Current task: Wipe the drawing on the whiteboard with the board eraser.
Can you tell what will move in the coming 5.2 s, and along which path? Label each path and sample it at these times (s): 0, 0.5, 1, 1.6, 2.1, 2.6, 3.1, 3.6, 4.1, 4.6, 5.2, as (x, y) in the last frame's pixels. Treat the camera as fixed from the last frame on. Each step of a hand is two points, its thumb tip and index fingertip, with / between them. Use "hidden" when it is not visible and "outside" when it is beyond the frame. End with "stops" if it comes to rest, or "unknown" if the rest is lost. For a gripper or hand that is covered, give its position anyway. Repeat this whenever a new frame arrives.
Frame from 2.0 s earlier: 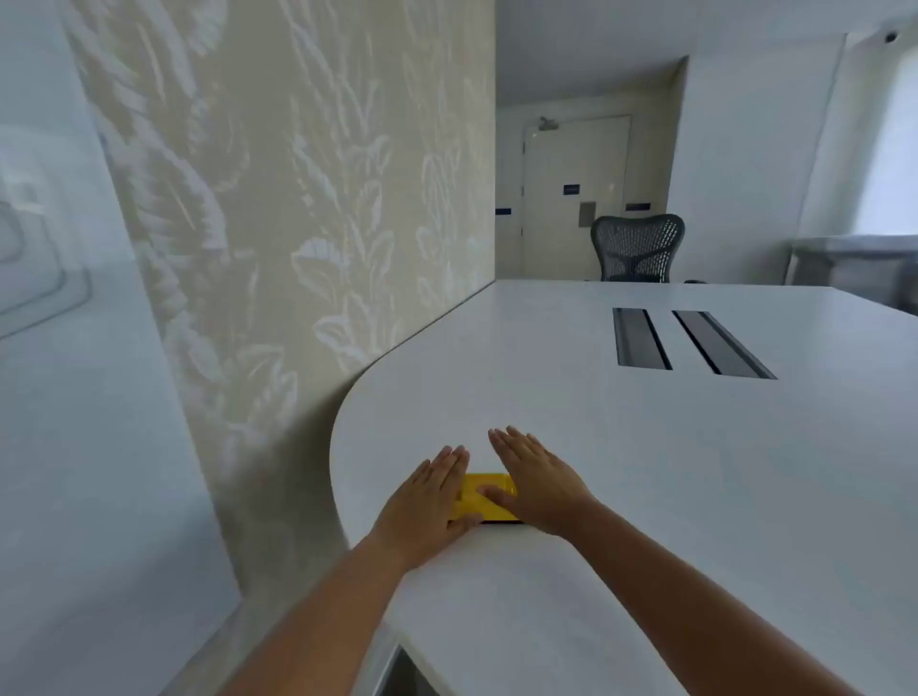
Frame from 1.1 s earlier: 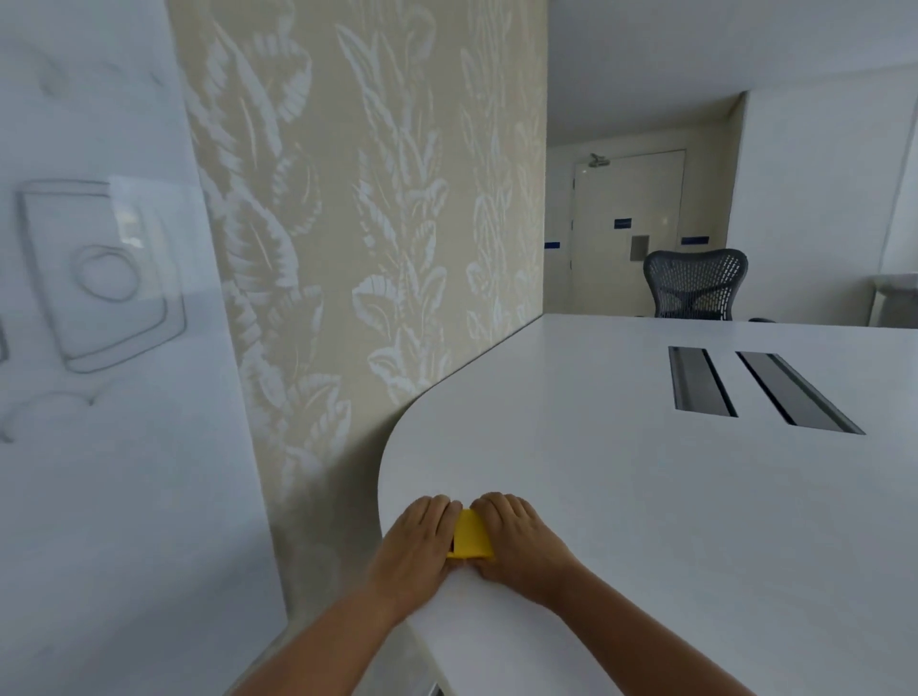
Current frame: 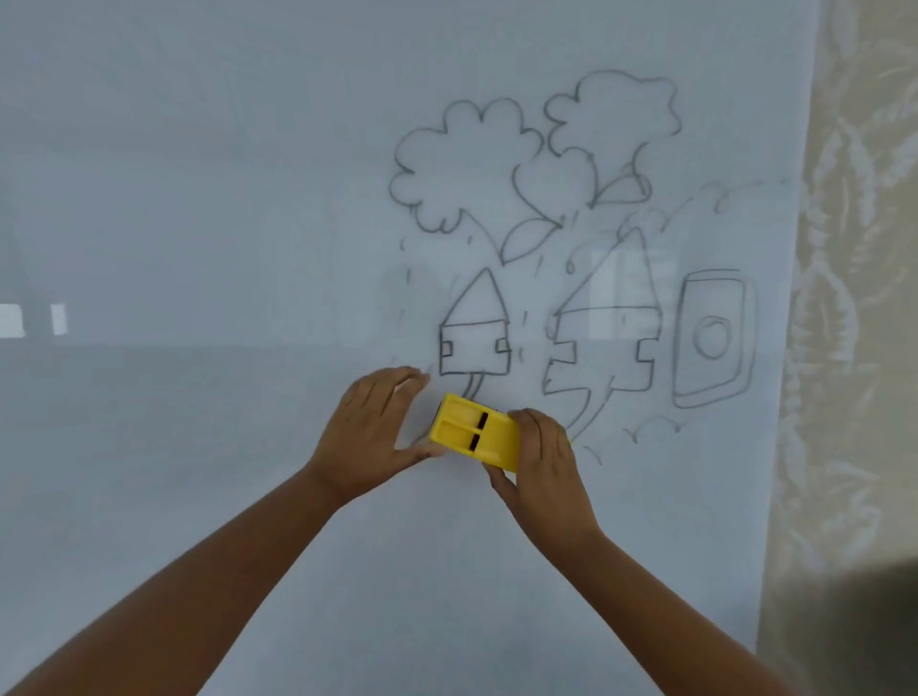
yellow board eraser: (485, 435) (465, 347) (407, 414) (416, 425) (416, 417) (356, 533) (491, 314) (491, 283) (444, 267) (435, 244) (467, 242)
left hand: (446, 431)/(420, 373) (345, 372)/(336, 325) (343, 371)/(334, 323) (338, 370)/(336, 325) (324, 374)/(324, 327) (323, 371)/(324, 324) (325, 375)/(332, 329) (326, 374)/(332, 329) (327, 374)/(332, 330) (356, 277)/(343, 233) (353, 285)/(343, 239)
right hand: (490, 461)/(515, 417) (459, 379)/(472, 330) (418, 449)/(405, 405) (433, 459)/(416, 408) (436, 454)/(416, 401) (367, 541)/(333, 527) (493, 343)/(507, 293) (491, 311)/(505, 260) (453, 302)/(448, 246) (430, 266)/(429, 220) (462, 267)/(465, 222)

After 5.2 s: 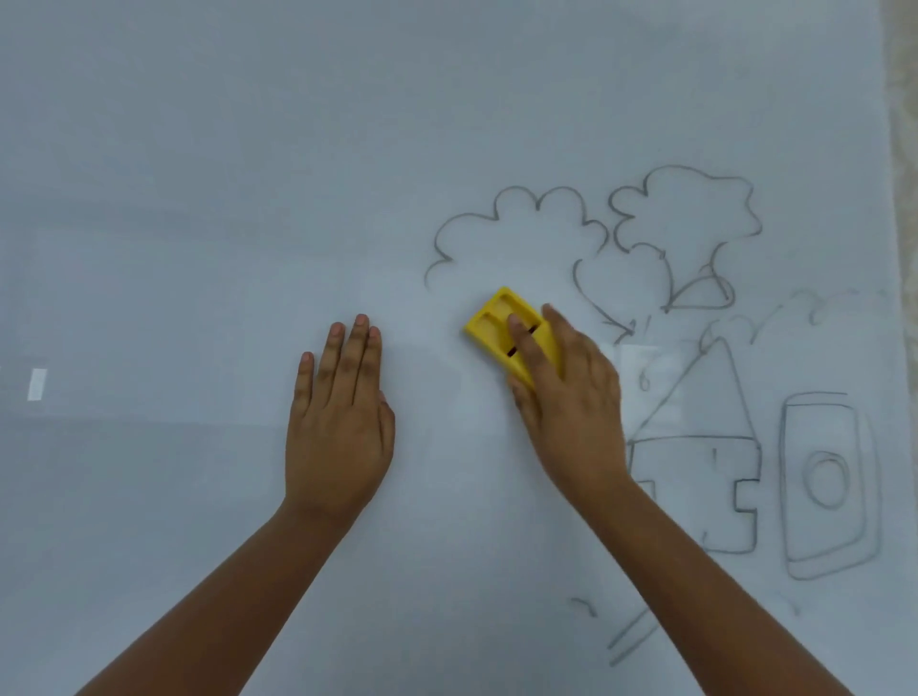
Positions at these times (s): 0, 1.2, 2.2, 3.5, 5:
yellow board eraser: (522, 342) (503, 233) (775, 246) (852, 274) (829, 459)
left hand: (367, 388)/(360, 329) (363, 387)/(356, 330) (449, 352)/(436, 295) stops
right hand: (510, 371)/(517, 316) (494, 263)/(506, 207) (766, 257)/(810, 215) (834, 285)/(883, 251) (805, 468)/(842, 440)

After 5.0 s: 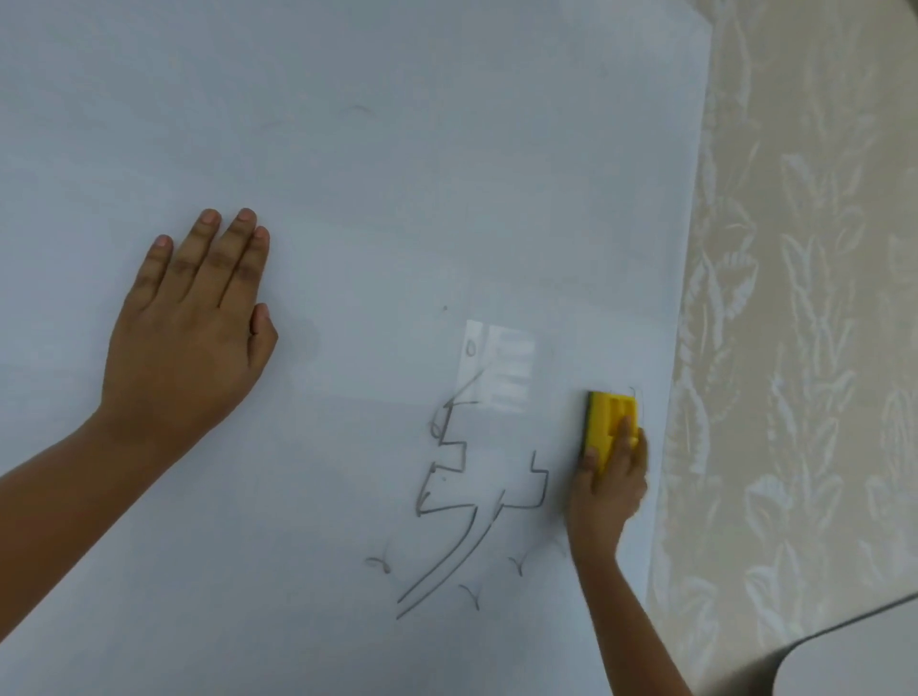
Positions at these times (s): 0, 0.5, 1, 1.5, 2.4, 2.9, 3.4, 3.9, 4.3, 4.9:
yellow board eraser: (611, 435) (614, 415) (541, 422) (538, 394) (522, 476) (563, 495) (586, 504) (586, 488) (608, 416) (400, 578)
left hand: (252, 295)/(245, 224) (250, 295)/(245, 224) (244, 298)/(244, 225) (237, 301)/(241, 228) (245, 341)/(232, 268) (249, 354)/(234, 281) (245, 355)/(228, 284) (250, 361)/(227, 285) (251, 359)/(230, 286) (251, 377)/(241, 303)
right hand: (593, 442)/(623, 419) (601, 427)/(632, 397) (518, 436)/(549, 400) (517, 412)/(556, 374) (498, 491)/(534, 453) (543, 503)/(581, 479) (567, 517)/(603, 487) (566, 500)/(596, 469) (589, 423)/(623, 398) (401, 601)/(384, 560)

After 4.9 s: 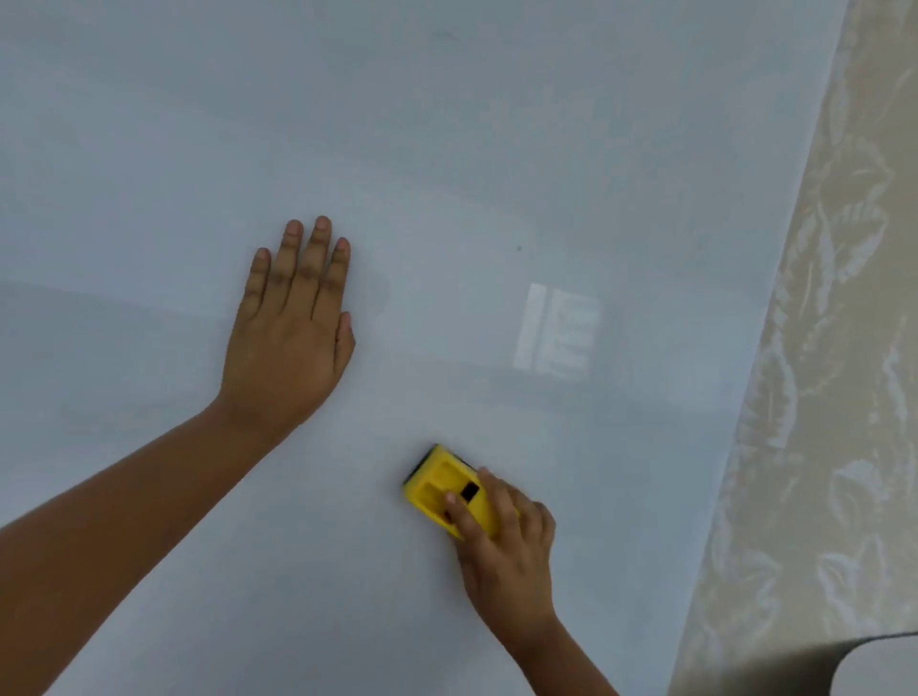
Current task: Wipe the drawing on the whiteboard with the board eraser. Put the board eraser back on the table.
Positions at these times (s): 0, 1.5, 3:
yellow board eraser: (459, 498) (318, 555) outside
left hand: (338, 302)/(330, 234) (292, 560)/(325, 503) outside
right hand: (460, 518)/(446, 480) (326, 571)/(297, 531) outside

